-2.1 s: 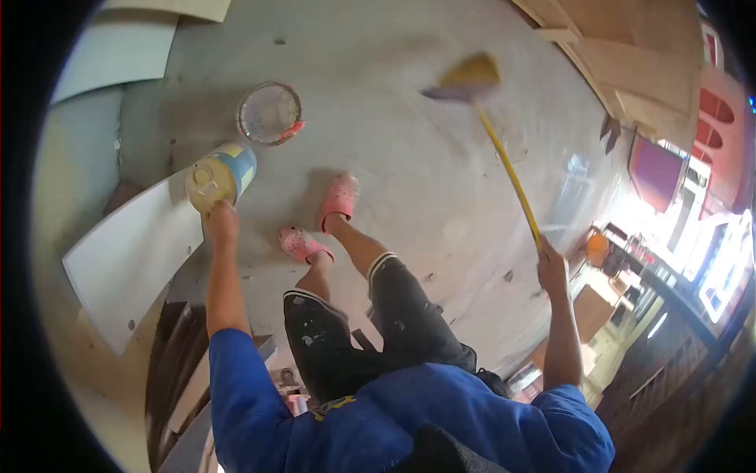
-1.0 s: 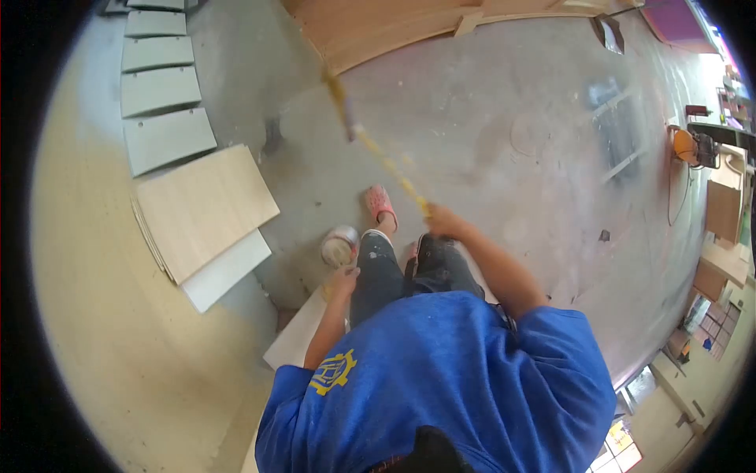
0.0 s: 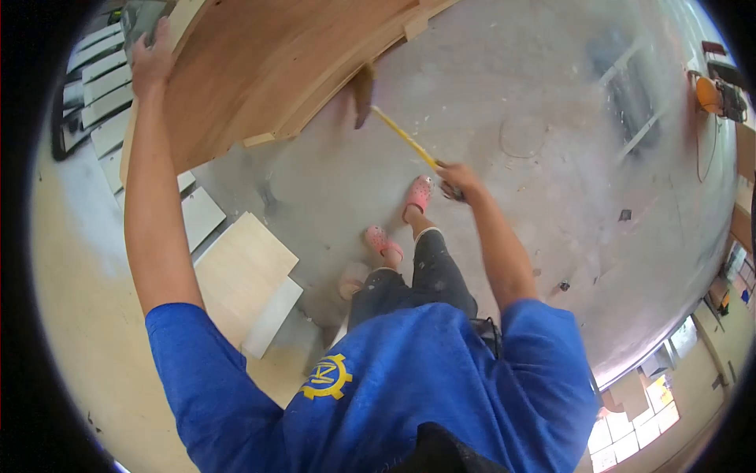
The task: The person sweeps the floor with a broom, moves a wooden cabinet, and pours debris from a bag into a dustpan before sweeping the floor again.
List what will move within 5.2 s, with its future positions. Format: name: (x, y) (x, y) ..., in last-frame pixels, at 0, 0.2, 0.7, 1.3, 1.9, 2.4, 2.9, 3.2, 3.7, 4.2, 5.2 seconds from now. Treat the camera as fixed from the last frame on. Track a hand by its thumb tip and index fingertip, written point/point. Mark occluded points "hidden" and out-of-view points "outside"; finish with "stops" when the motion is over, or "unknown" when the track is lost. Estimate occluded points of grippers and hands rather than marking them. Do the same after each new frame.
yellow-handled broom: (385, 118) (446, 103) (543, 179) (482, 223) (434, 349) (495, 328) (405, 400) (438, 384) (462, 392) (497, 341) (455, 407)
left hand: (159, 24)/(138, 35) (165, 23)/(146, 38) (161, 30)/(145, 36) (172, 25)/(167, 28) (280, 124)/(270, 94) (368, 329)/(381, 317) (420, 337)/(420, 323) (421, 375)/(425, 363) (431, 381)/(432, 368) (470, 337)/(468, 324) (488, 373)/(491, 364)
right hand: (438, 169)/(437, 163) (491, 148)/(487, 148) (522, 276)/(522, 269) (477, 200)/(476, 201) (391, 348)/(394, 346) (457, 332)/(455, 326) (390, 394)/(389, 393) (425, 379)/(422, 377) (427, 398)/(431, 394) (480, 341)/(478, 337) (449, 403)/(446, 401)

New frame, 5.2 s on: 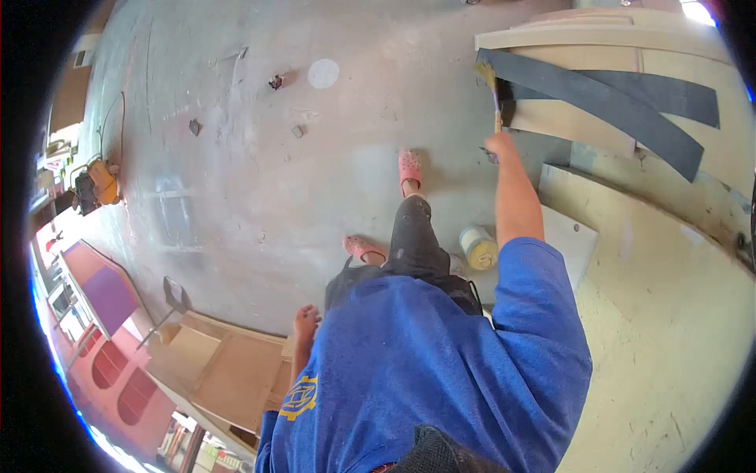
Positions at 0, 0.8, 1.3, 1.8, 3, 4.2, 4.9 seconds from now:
yellow-handled broom: (496, 109) (424, 43) (280, 89) (286, 154) (280, 37) (150, 130) (239, 2)
left hand: (316, 306)/(312, 304) (339, 274)/(335, 275) (321, 282)/(317, 283) (259, 295)/(265, 294) (291, 211)/(290, 215) (210, 201)/(218, 203) (184, 151)/(191, 158)
right hand: (486, 145)/(489, 148) (406, 76)/(413, 81) (343, 120)/(341, 113) (285, 193)/(291, 194) (296, 61)/(302, 63) (164, 131)/(164, 133) (237, 17)/(238, 18)

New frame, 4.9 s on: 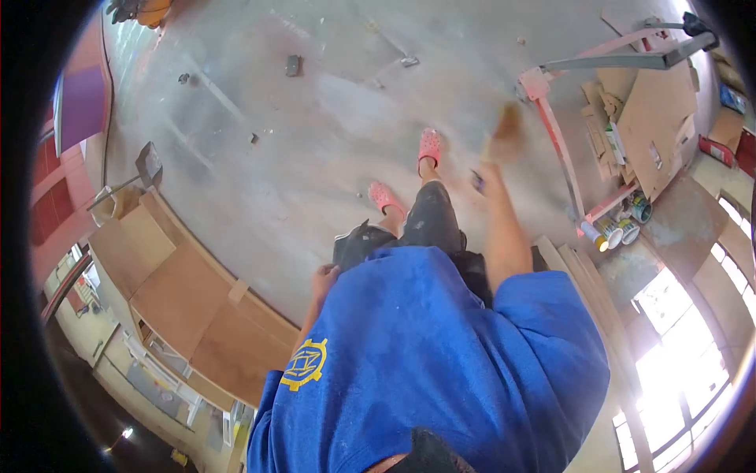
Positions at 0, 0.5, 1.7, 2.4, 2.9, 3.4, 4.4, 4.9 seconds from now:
yellow-handled broom: (493, 147) (348, 17) (350, 49) (249, 97) (212, 43) outside (302, 125) (167, 66)
left hand: (338, 266)/(335, 265) (343, 217)/(339, 215) (327, 209)/(327, 210) (285, 214)/(289, 216) (256, 190)/(261, 192) (239, 147)/(244, 151) (415, 22)/(425, 25) outside
right hand: (474, 161)/(474, 164) (398, 72)/(398, 66) (428, 115)/(429, 114) (239, 107)/(239, 106) (252, 49)/(253, 48) outside (299, 88)/(300, 84) (176, 39)/(177, 34)

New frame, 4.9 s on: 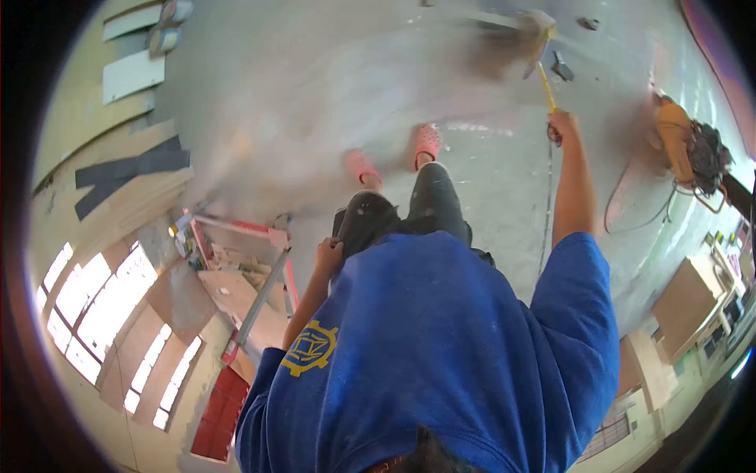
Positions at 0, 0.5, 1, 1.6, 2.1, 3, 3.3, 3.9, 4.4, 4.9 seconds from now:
yellow-handled broom: (542, 71) (486, 105) (332, 69) (253, 55) outside outside outside outside outside outside
left hand: (339, 244)/(337, 241) (346, 234)/(342, 232) (295, 203)/(294, 201) (258, 205)/(262, 207) (255, 148)/(260, 148) (204, 91)/(209, 96) (216, 93)/(217, 101) (251, 40)/(250, 43) outside outside
right hand: (546, 114)/(548, 123) (522, 156)/(521, 159) (393, 121)/(385, 113) (287, 52)/(292, 58) (505, 2)/(504, 7) outside outside outside outside outside

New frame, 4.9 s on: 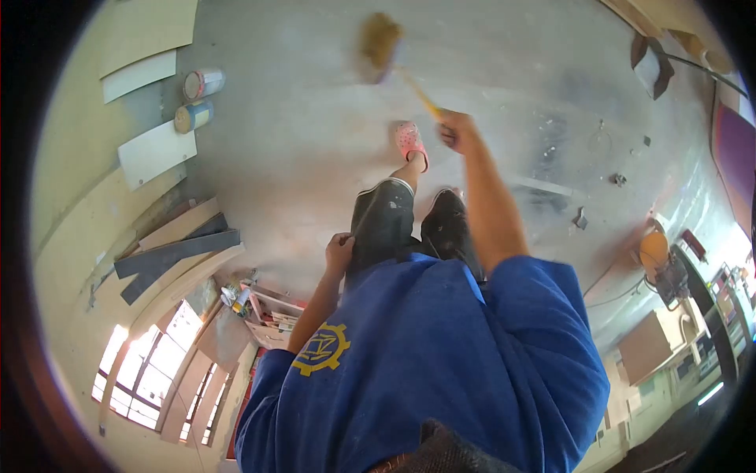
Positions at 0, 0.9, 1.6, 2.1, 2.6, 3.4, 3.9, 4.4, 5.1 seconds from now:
yellow-handled broom: (405, 78) (520, 28) (634, 41) (658, 30) (672, 156) (671, 147) (660, 129) (722, 143) (669, 215)
long-handled metal dustpan: (652, 65) (652, 65) (652, 65) (652, 65) (652, 65) (652, 65) (664, 72) (685, 86) (697, 101)
left hand: (353, 237)/(350, 234) (446, 214)/(436, 211) (551, 111)/(543, 105) (547, 3)/(535, 2) outside unknown
right hand: (443, 114)/(446, 120) (537, 73)/(536, 74) (648, 109)/(642, 103) (668, 71)/(668, 73) (646, 177)/(642, 177) (679, 128)/(676, 125) (669, 97)/(665, 94) (730, 115)/(726, 113) (671, 198)/(672, 198)

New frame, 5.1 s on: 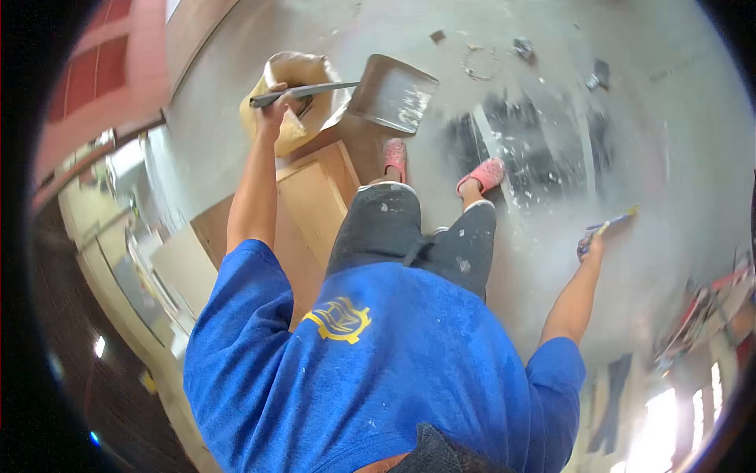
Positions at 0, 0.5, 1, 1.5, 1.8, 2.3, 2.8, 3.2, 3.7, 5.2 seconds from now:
yellow-handled broom: (602, 227) (513, 119) (445, 124) (409, 106) (413, 111) (394, 116) (387, 113) (396, 116) (396, 121) (646, 168)
tan sack with white lining: (293, 104) (272, 101) (208, 116) (208, 113) (194, 109) (146, 139) (231, 131) (254, 119) (199, 129) (291, 98)
left hand: (291, 96)/(287, 88) (294, 116)/(280, 118) (176, 147)/(181, 146) (215, 138)/(213, 131) (179, 117)/(181, 115) (127, 178)/(128, 178) (218, 168)/(223, 161) (263, 154)/(266, 151) (195, 180)/(196, 181) (311, 46)/(310, 51)
right hand: (587, 233)/(587, 236) (508, 196)/(513, 187) (458, 203)/(468, 184) (433, 184)/(447, 160) (436, 193)/(446, 169) (424, 182)/(433, 158) (409, 192)/(423, 167) (418, 199)/(429, 174) (422, 198)/(430, 174) (636, 173)/(634, 176)

